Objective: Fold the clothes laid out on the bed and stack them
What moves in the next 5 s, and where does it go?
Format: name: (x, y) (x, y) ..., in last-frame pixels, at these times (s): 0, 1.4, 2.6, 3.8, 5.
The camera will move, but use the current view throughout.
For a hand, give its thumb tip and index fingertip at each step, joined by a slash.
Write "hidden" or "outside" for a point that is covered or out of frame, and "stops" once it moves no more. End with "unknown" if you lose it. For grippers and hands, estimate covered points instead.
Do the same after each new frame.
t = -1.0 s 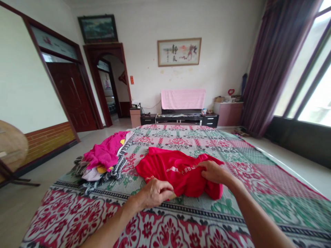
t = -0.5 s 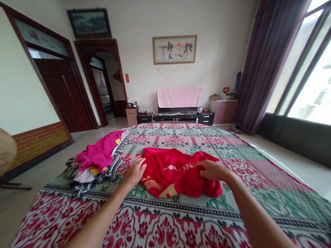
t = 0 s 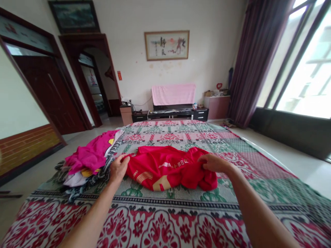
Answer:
red printed T-shirt: (170, 167) (175, 165) (169, 164) (173, 165) (178, 163)
left hand: (127, 158)/(127, 156) (128, 166)/(132, 163) (128, 160)/(127, 160) (128, 161)/(129, 155) (140, 164)/(141, 164)

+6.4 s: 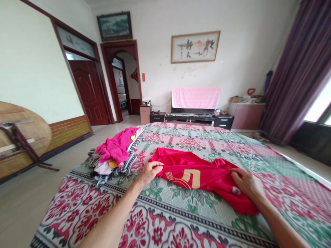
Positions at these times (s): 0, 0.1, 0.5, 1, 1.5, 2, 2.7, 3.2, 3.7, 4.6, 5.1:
left hand: (162, 168)/(164, 167) (163, 168)/(164, 166) (162, 166)/(163, 166) (182, 191)/(183, 191) (150, 151)/(150, 151) (155, 160)/(154, 160) (147, 158)/(145, 157) (172, 170)/(172, 170) (183, 180)/(185, 181) (177, 182)/(177, 181) (155, 163)/(153, 162)
right hand: (232, 172)/(230, 171) (232, 172)/(230, 171) (233, 172)/(231, 171) (233, 172)/(231, 171) (243, 168)/(239, 167) (246, 169)/(241, 168) (244, 174)/(238, 176) (202, 169)/(198, 163) (182, 184)/(181, 178) (184, 190)/(177, 182) (203, 178)/(197, 169)

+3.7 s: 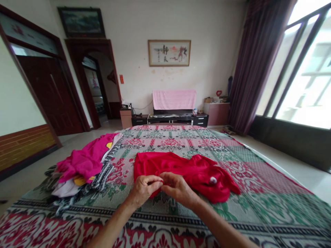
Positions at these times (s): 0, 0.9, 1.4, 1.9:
red printed T-shirt: (184, 174) (177, 173) (175, 172) (168, 174)
left hand: (161, 183)/(164, 183) (157, 186)/(158, 185) (133, 170)/(132, 169) (115, 168)/(113, 169)
right hand: (160, 187)/(159, 181) (163, 193)/(157, 186) (181, 177)/(176, 169) (186, 173)/(180, 165)

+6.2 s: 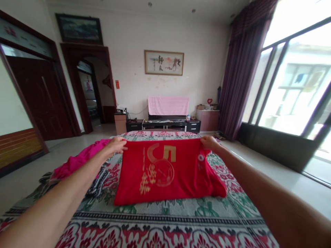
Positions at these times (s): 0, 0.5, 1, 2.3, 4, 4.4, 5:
red printed T-shirt: (168, 171) (166, 125) (164, 155) (161, 161) (161, 172) stops
right hand: (200, 132)/(199, 134) (201, 116)/(198, 114) (196, 169)/(194, 168) (202, 180)/(200, 184) (207, 170)/(206, 173) unknown

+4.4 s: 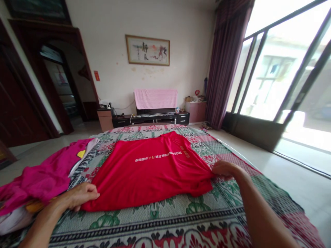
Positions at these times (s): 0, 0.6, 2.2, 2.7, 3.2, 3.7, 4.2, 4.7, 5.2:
red printed T-shirt: (151, 171) (152, 172) (152, 171) (151, 171) (151, 169) (151, 169) (151, 170) (152, 168) (159, 168)
left hand: (101, 195)/(92, 199) (100, 195)/(92, 198) (101, 194)/(92, 197) (99, 189)/(101, 183) (164, 195)/(164, 192) (166, 194)/(166, 189) stops

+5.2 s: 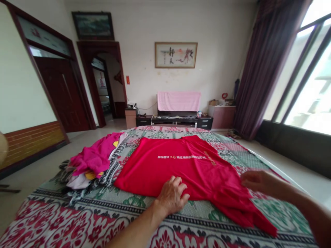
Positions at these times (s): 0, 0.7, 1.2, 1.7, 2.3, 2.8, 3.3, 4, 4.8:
left hand: (189, 195)/(187, 191) (123, 166)/(126, 164) (142, 166)/(146, 166) (128, 164)/(132, 161) (134, 150)/(132, 153) (139, 147)/(135, 146) (130, 159)/(128, 155) (120, 181)/(124, 172) (116, 187)/(119, 189)
right hand: (241, 184)/(245, 188) (207, 180)/(204, 180) (207, 180)/(204, 180) (206, 179)/(205, 180) (206, 179)/(205, 180) (207, 179)/(206, 180) (207, 180)/(205, 180) (212, 183)/(209, 183) (221, 201)/(211, 202)

